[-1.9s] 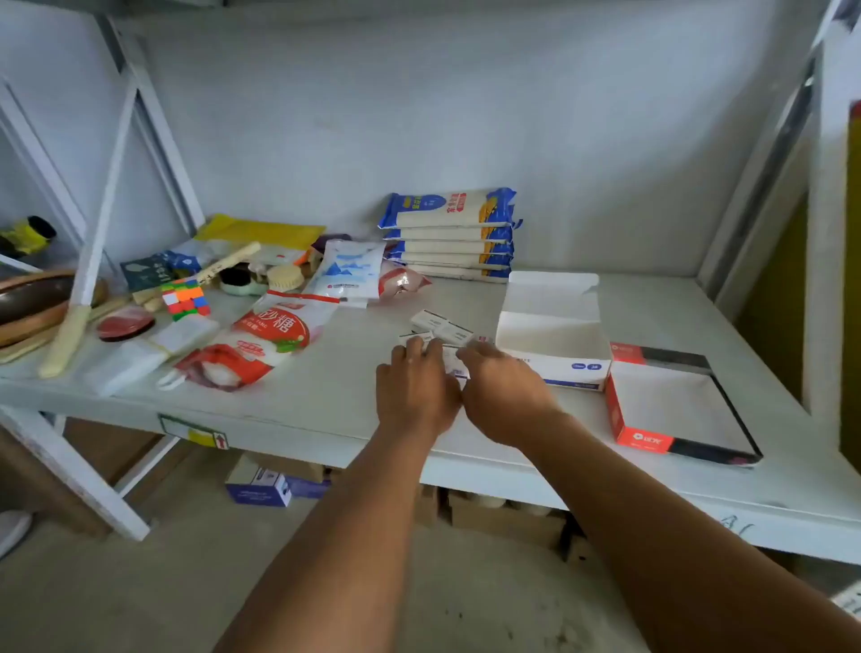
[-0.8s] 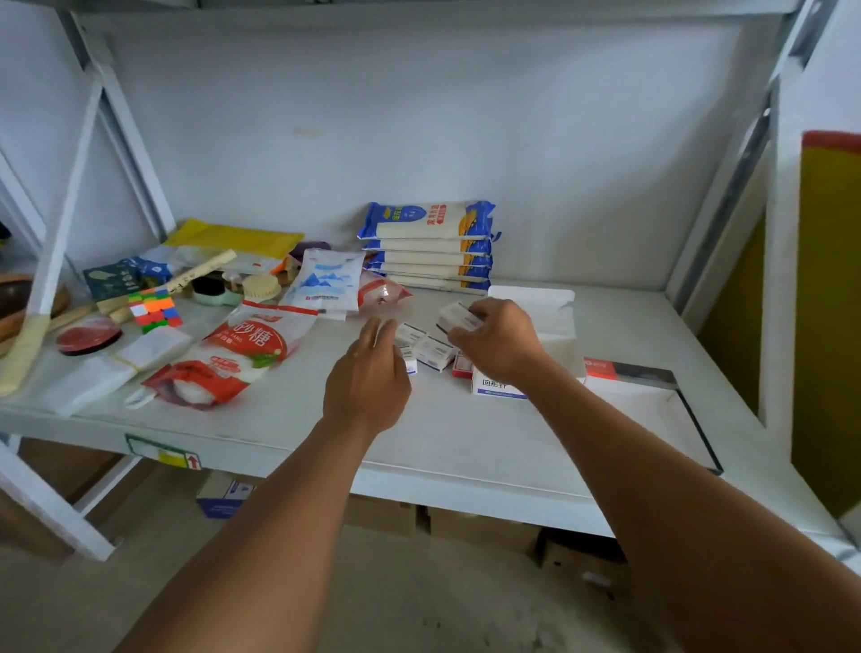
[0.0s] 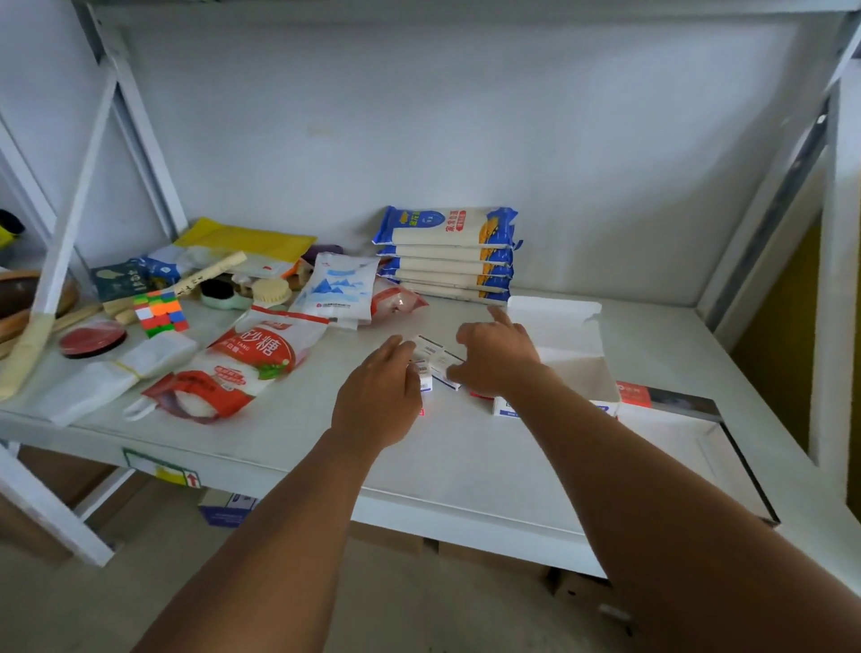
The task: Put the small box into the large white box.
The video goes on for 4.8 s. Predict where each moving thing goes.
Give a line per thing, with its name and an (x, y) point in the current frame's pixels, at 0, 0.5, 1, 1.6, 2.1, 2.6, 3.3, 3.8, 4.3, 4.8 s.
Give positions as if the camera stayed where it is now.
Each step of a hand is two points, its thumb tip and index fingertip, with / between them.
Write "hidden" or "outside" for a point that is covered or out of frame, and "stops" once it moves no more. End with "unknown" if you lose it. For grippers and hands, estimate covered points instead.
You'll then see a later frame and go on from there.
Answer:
small white paper clip box: (447, 368) (451, 351) (576, 388) stops
small white paper clip box: (425, 350) (425, 350) (425, 350) (425, 350) (416, 351) (528, 331) (521, 390) stops
small white paper clip box: (425, 381) (425, 381) (425, 381) (425, 381) (425, 381) (425, 381) (425, 381) (439, 400) (558, 336) (542, 368)
left hand: (415, 359)/(410, 338) (420, 355)/(416, 333) (464, 348)/(460, 327) (408, 351)/(404, 331) (396, 351)/(392, 337) (423, 344)/(420, 324) (392, 350)/(382, 329) (425, 381)/(416, 362) (453, 351)/(450, 339) (455, 351)/(452, 341)
right hand: (451, 367)/(460, 341) (450, 363)/(460, 340) (557, 359)/(585, 330) (444, 360)/(459, 335) (430, 365)/(428, 343) (527, 335)/(548, 321) (420, 383)/(415, 351) (438, 404)/(441, 389) (553, 337)/(571, 322) (537, 376)/(543, 373)

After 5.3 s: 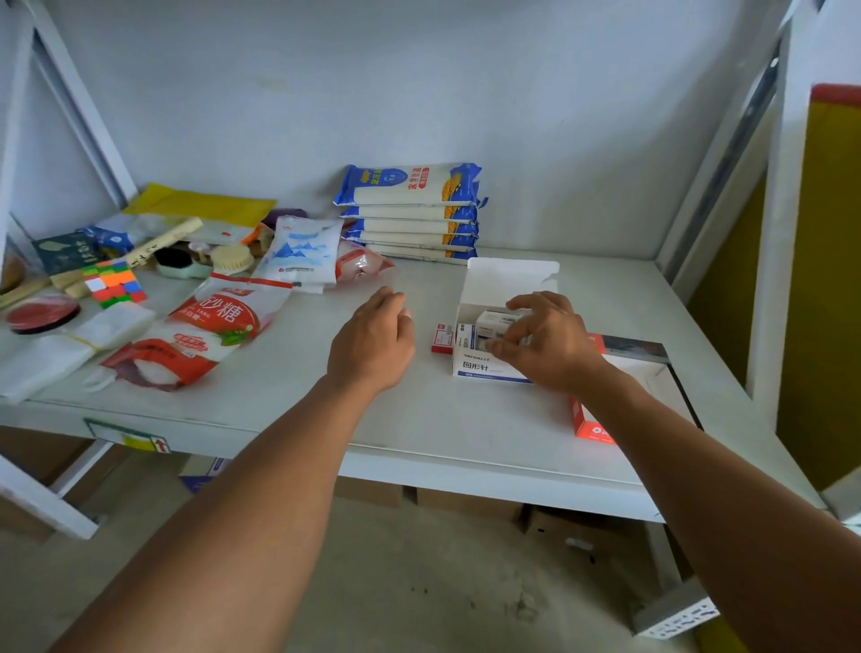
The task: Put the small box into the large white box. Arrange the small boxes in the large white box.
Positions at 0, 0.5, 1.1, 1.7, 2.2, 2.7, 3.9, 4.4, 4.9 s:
small red staple box: (443, 338) (443, 323) (443, 306) (628, 399) (627, 397) (627, 397) (627, 397) hidden hidden
small red staple box: (380, 371) (380, 371) (380, 371) (380, 371) (380, 371) (366, 358) (590, 392) hidden hidden
left hand: (405, 311)/(402, 299) (362, 309)/(357, 293) (405, 305)/(401, 287) (570, 321)/(566, 306) (366, 309)/(363, 295) (328, 316)/(328, 308) (484, 302)/(484, 305) (426, 309)/(425, 313) (423, 313)/(423, 323)
right hand: (489, 341)/(493, 341) (440, 353)/(441, 334) (430, 320)/(442, 285) (615, 383)/(615, 336) (407, 354)/(404, 320) (380, 367)/(379, 344) (596, 312)/(601, 320) (551, 351)/(540, 324) (521, 332)/(525, 311)

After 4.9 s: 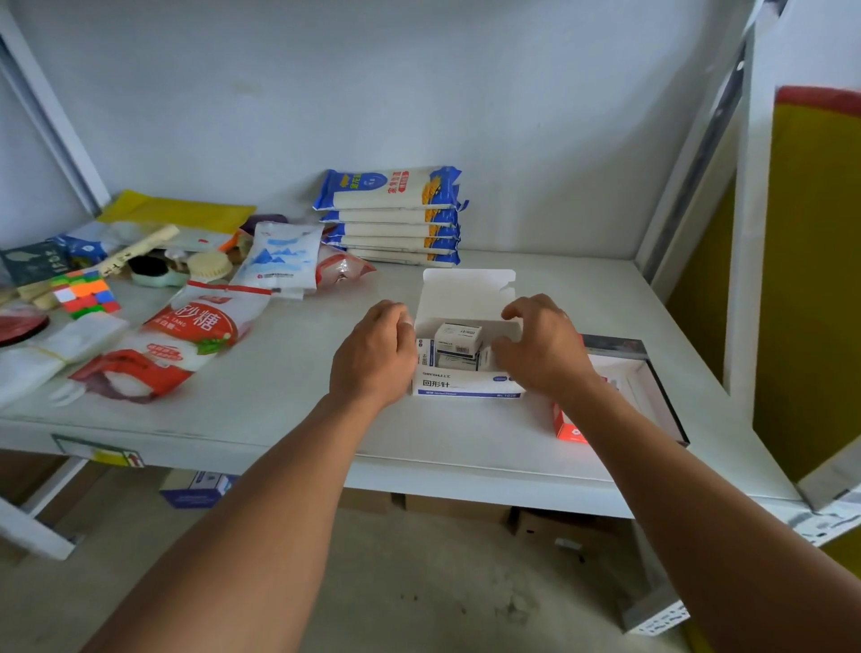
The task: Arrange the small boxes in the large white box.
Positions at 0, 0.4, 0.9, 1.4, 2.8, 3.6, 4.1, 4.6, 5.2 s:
small white paper clip box: (424, 351) (424, 351) (437, 349) (446, 353) (455, 337) (451, 347) (451, 360) (449, 356) (449, 350)
large white box with lid: (468, 354) (468, 354) (474, 358) (480, 362) (488, 361) stops
left hand: (403, 317)/(403, 327) (403, 316)/(404, 307) (424, 331)/(424, 309) (422, 333)/(433, 314) (424, 327)/(430, 311) (424, 335)/(413, 353) (433, 337)/(433, 323) (432, 337)/(431, 322) (433, 340)/(421, 328)
right hand: (501, 334)/(505, 312) (454, 342)/(470, 316) (439, 357)/(427, 331) (466, 363)/(458, 343) (471, 346)/(466, 318) (460, 353)/(469, 332) (466, 371)/(468, 348) (446, 368)/(461, 350) (477, 355)/(485, 343)

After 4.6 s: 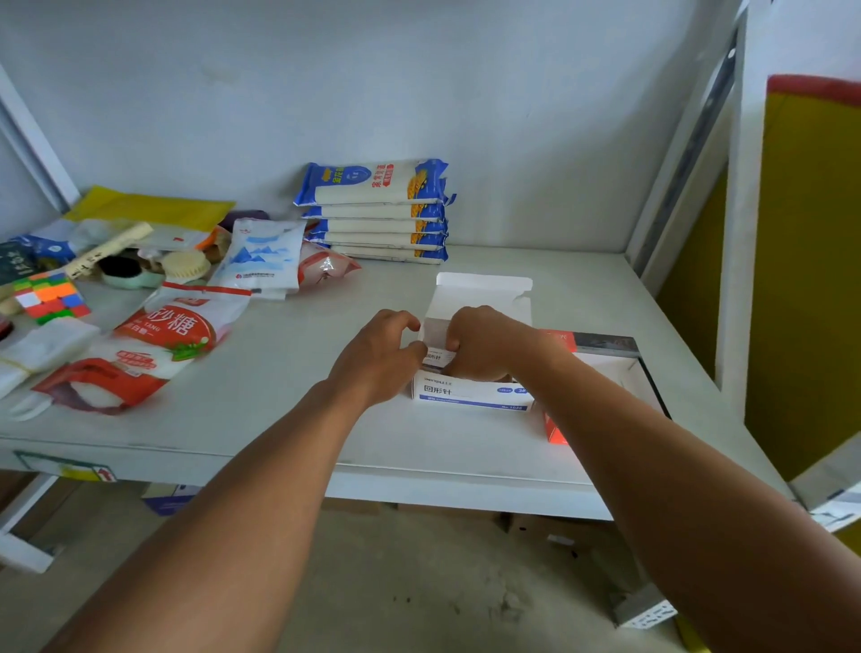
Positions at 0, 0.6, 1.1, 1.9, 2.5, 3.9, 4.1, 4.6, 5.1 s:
small white paper clip box: hidden hidden hidden (470, 329) (471, 341) (455, 371) (457, 373) (439, 375) (434, 380)
left hand: (419, 339)/(419, 322) (420, 342)/(407, 329) (418, 335)/(415, 311) (409, 316)/(414, 308) (401, 319)/(411, 320) (411, 337)/(416, 312) stops
right hand: (434, 371)/(449, 351) (466, 356)/(474, 343) (467, 377)/(481, 365) (473, 351)/(459, 304) (449, 356)/(469, 325) (456, 344)/(475, 338) (448, 365)/(463, 354) (443, 369)/(464, 353) (481, 335)/(470, 330)

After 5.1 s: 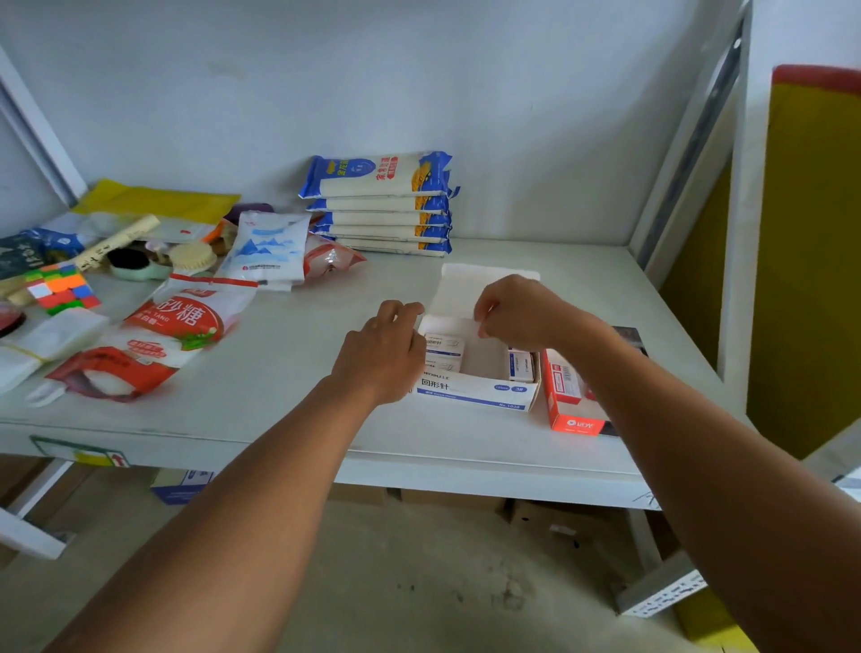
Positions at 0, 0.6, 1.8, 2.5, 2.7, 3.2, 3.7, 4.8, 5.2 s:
small white paper clip box: hidden hidden (478, 361) (466, 345) (469, 349) stops
small white paper clip box: (521, 365) (521, 365) (521, 365) (521, 365) (517, 360) (508, 348) (499, 335) (485, 354) (485, 371)
left hand: (413, 330)/(418, 308) (420, 314)/(420, 296) (419, 321)/(418, 313) (417, 321)/(419, 318) (419, 323)/(419, 318) stops
right hand: (485, 325)/(474, 320) (502, 344)/(521, 328) (491, 333)/(478, 345) (490, 338)/(480, 348) (493, 341)/(486, 337) (493, 365)/(508, 343) (499, 340)/(505, 327) (496, 375)/(489, 341) (490, 379)/(499, 344)

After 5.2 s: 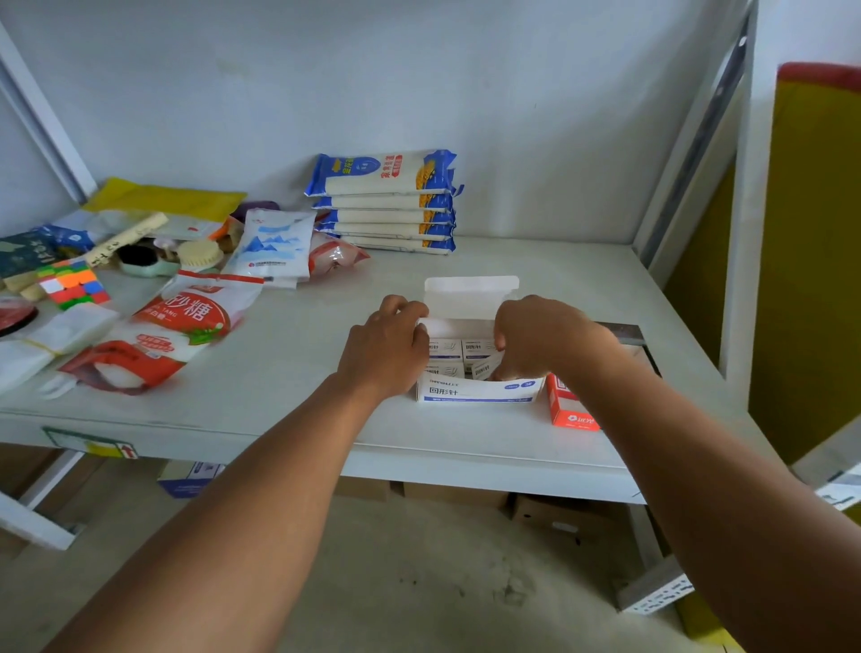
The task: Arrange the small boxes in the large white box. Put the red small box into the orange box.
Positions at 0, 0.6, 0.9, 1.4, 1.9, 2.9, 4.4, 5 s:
small red staple box: (566, 381) (566, 381) (566, 381) (573, 380) (584, 358) (589, 395) (558, 378) (555, 381)
shallow orange and black box: (604, 378) (604, 378) (604, 378) (604, 378) (604, 378) (604, 378) (582, 382) (582, 390)
left hand: (420, 324)/(426, 314) (417, 323)/(417, 308) (419, 304)/(409, 298) (497, 315)/(496, 304) (485, 315)/(484, 308) (474, 314)/(475, 308) (536, 341)/(530, 335) (543, 330)/(539, 328)
right hand: (492, 374)/(501, 340) (525, 341)/(528, 333) (549, 312)/(537, 307) (564, 399)/(556, 356) (602, 335)/(579, 326) (606, 368)/(590, 347) (570, 384)/(561, 363) (568, 385)/(551, 363)

